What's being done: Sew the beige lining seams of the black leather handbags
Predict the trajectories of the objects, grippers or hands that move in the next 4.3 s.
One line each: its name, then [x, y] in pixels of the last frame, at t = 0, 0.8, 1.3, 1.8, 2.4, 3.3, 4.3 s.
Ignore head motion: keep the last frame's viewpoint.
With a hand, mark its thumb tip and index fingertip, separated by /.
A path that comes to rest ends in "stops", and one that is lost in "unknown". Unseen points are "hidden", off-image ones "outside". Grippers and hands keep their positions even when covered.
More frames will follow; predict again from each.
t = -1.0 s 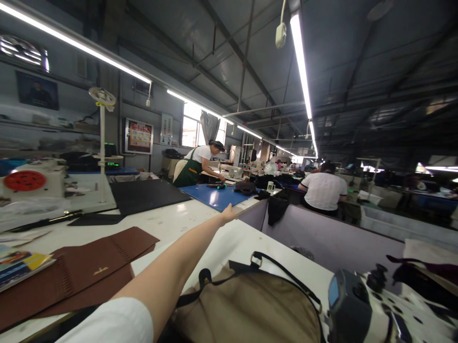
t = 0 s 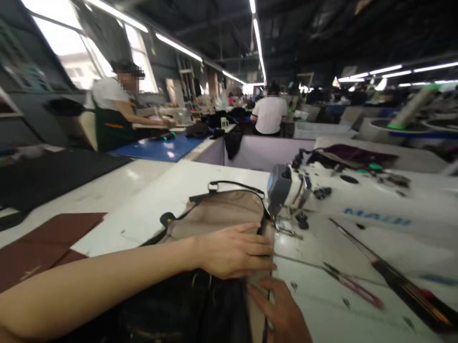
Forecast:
black leather handbag with beige lining: [204, 262] [204, 276] [205, 277] [202, 271] [203, 271] [211, 242] [202, 259]
left hand: [249, 271]/[276, 268] [249, 289]/[250, 277] [250, 274]/[265, 271] [246, 268]/[271, 260] [256, 269]/[273, 256] [266, 252]/[273, 247] [251, 246]/[259, 238]
right hand: [265, 307]/[244, 286] [280, 297]/[270, 280] [272, 299]/[260, 296] [271, 299]/[260, 295] [282, 312]/[262, 302] [282, 273]/[266, 266] [282, 308]/[264, 302]

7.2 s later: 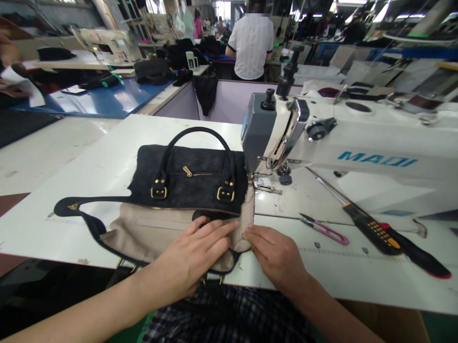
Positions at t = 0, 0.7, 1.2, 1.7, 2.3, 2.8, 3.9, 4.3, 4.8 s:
black leather handbag with beige lining: [182, 202] [188, 194] [191, 179] [195, 167] [198, 153] [113, 200] [115, 256] [118, 245] [114, 225]
left hand: [190, 270]/[230, 244] [230, 236]/[245, 226] [225, 221]/[244, 217] [234, 199]/[247, 195] [205, 190]/[211, 160] [62, 280]/[48, 290] [166, 181]/[160, 182] [173, 171]/[181, 176] [194, 167]/[196, 160]
right hand: [252, 238]/[242, 236] [259, 242]/[241, 231] [258, 230]/[243, 216] [258, 216]/[246, 196] [259, 218]/[250, 199] [214, 220]/[192, 214] [198, 272]/[181, 237] [209, 246]/[190, 229] [194, 241]/[173, 240]

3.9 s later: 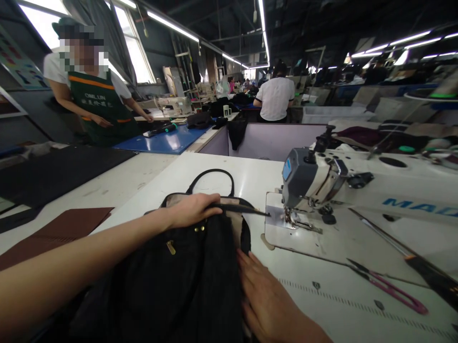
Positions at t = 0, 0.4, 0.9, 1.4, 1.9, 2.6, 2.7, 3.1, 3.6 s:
black leather handbag with beige lining: [182, 267] [185, 258] [182, 240] [183, 248] [182, 253] [185, 255] [191, 256] [219, 219] [226, 241]
left hand: [221, 208]/[214, 208] [224, 199]/[226, 204] [237, 197]/[238, 191] [252, 220]/[251, 208] [253, 221]/[245, 210] [254, 220]/[246, 212] [256, 221]/[246, 214] [274, 201]/[270, 194] [281, 211]/[277, 202]
right hand: [244, 302]/[228, 262] [256, 276]/[239, 254] [243, 266]/[224, 262] [249, 295]/[228, 287] [247, 332]/[233, 292] [246, 303]/[233, 303] [254, 306]/[244, 318] [276, 260]/[266, 265] [298, 281]/[275, 272]

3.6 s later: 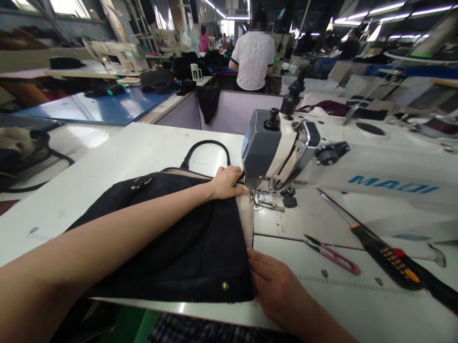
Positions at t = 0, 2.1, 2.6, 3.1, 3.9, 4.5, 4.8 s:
black leather handbag with beige lining: [172, 238] [151, 295] [152, 298] [154, 280] [154, 257] [161, 250] [168, 222]
left hand: [245, 192]/[242, 182] outside outside outside [216, 251]/[229, 228] [232, 282]/[242, 264] [233, 254]/[246, 239]
right hand: [251, 275]/[226, 270] [253, 319]/[234, 299] [260, 325]/[238, 312] [250, 327]/[237, 316] [245, 339]/[232, 325] [255, 306]/[242, 313] [259, 274]/[243, 270]

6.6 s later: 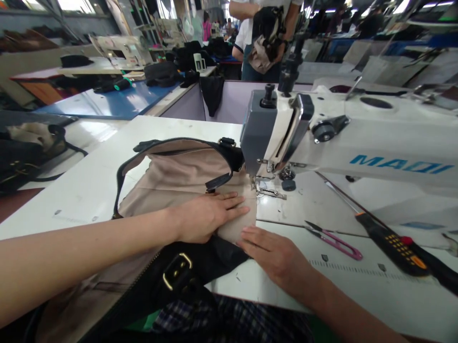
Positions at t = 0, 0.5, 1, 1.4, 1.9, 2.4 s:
black leather handbag with beige lining: [165, 224] [178, 198] [173, 205] [173, 202] [172, 205] [185, 186]
left hand: [211, 227]/[248, 209] [225, 191]/[244, 186] [207, 303]/[234, 253] [180, 286]/[223, 237] [210, 271]/[226, 257] [217, 231]/[240, 226]
right hand: [253, 250]/[238, 246] [253, 219]/[240, 213] [250, 270]/[240, 263] [244, 264]/[236, 271] [246, 267]/[234, 271] [259, 245]/[244, 232]

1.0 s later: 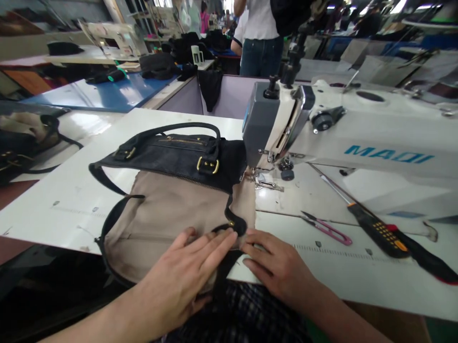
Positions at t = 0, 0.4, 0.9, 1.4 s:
black leather handbag with beige lining: [175, 195] [176, 192] [175, 196] [186, 178]
left hand: [210, 286]/[235, 239] [184, 270]/[225, 225] [213, 256]/[228, 244] [219, 220]/[241, 215]
right hand: [250, 254]/[241, 249] [245, 248]/[238, 256] [247, 250]/[235, 256] [259, 232]/[244, 221]

